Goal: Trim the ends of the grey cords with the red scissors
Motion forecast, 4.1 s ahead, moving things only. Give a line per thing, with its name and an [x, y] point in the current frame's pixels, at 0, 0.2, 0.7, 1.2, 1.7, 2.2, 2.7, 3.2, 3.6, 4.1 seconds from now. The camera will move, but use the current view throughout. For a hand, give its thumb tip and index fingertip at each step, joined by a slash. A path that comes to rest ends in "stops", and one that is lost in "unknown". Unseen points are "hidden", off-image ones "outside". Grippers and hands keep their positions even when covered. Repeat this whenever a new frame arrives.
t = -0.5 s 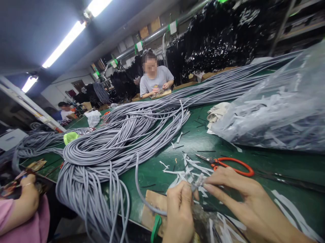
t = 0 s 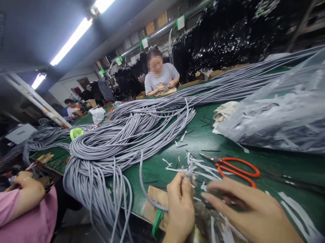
grey cord: [147, 198] [148, 196] [152, 193] [151, 191] [151, 195] [152, 196] [151, 195] [150, 193] stops
left hand: [187, 173]/[192, 189] [195, 179]/[197, 197] [204, 180]/[201, 202] [199, 182]/[198, 199] [202, 187]/[205, 180] [206, 179]/[203, 185] [206, 171]/[201, 184] [211, 189]/[203, 182] [204, 185]/[197, 171] [200, 188]/[195, 178]
right hand: [203, 192]/[203, 194] [200, 178]/[195, 177] [203, 180]/[197, 181] [201, 181]/[199, 187] [212, 165]/[206, 166] [215, 181]/[203, 182] [202, 182]/[190, 181] [217, 174]/[206, 171] [225, 174]/[217, 182] [213, 185]/[211, 195]

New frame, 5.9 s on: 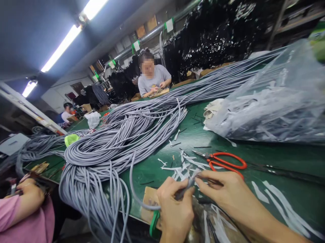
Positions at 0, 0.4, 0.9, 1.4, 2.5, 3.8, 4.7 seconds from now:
grey cord: [138, 201] [144, 197] [142, 198] [146, 196] [146, 194] [140, 198] [141, 197]
thin dark metal pick: [208, 182] [209, 182] [209, 182] hidden [222, 182] [213, 185] [209, 185]
left hand: [187, 185]/[194, 186] [188, 182]/[187, 174] [195, 185]/[197, 192] [207, 196]/[192, 174] [198, 191]/[207, 196] [191, 184]/[198, 189] [188, 182]/[192, 177]
right hand: [194, 177]/[190, 184] [194, 179]/[190, 183] [191, 176]/[195, 186] [196, 181]/[195, 197] [195, 174]/[200, 189] [192, 176]/[192, 184] [205, 175]/[193, 172]

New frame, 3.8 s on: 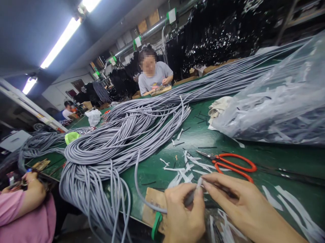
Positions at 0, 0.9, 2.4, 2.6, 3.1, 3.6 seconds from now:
thin dark metal pick: [221, 190] [218, 190] hidden hidden [226, 183] hidden
left hand: [196, 188]/[203, 192] [194, 185]/[197, 179] [196, 190]/[201, 184] [197, 192]/[203, 187] [210, 201]/[216, 201] [206, 193]/[219, 200]
right hand: [198, 179]/[197, 187] [214, 180]/[200, 175] [227, 189]/[207, 186] [231, 163]/[215, 164] [202, 187]/[223, 203] [221, 191]/[215, 209]

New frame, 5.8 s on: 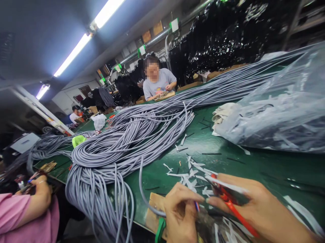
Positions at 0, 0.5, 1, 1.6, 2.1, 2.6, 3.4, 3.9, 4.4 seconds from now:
red-handled scissors: [229, 201] [235, 194] [229, 198] [231, 196] [223, 202] [218, 198] [222, 210] [236, 179] [237, 171]
left hand: [192, 198]/[201, 200] [206, 191]/[204, 185] [197, 191]/[198, 189] [193, 191]/[193, 194] [187, 194]/[193, 206] [182, 192]/[191, 205] [189, 187]/[183, 180] unknown
right hand: [202, 192]/[215, 200] [203, 194]/[213, 186] [197, 199]/[205, 191] [198, 196]/[210, 191] [206, 194]/[212, 201] [217, 191]/[222, 206] [224, 197]/[221, 213] [231, 174]/[236, 185] [214, 176]/[212, 184]

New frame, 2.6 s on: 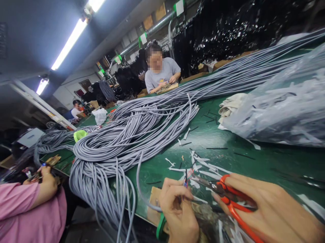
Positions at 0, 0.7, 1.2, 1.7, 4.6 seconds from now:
red-handled scissors: [227, 198] [230, 209] [245, 176] [246, 169] [246, 169]
left hand: [185, 188]/[195, 202] [194, 185]/[187, 176] unknown
right hand: [223, 189]/[229, 204] [230, 194]/[226, 209] [238, 170]/[243, 181] [219, 172]/[216, 179] [213, 181]/[222, 188]

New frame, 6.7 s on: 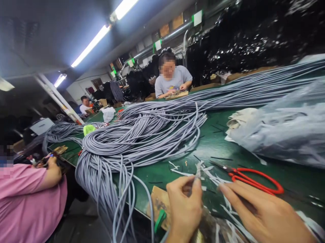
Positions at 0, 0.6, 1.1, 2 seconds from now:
grey cord: [197, 178] [199, 194] [195, 184] [203, 187]
left hand: [198, 178]/[202, 179] [205, 188]/[212, 188] [194, 179]/[202, 180] [204, 181]/[213, 191]
right hand: [224, 191]/[216, 196] [220, 184]/[218, 204] [227, 195]/[211, 191] [226, 183]/[218, 189]

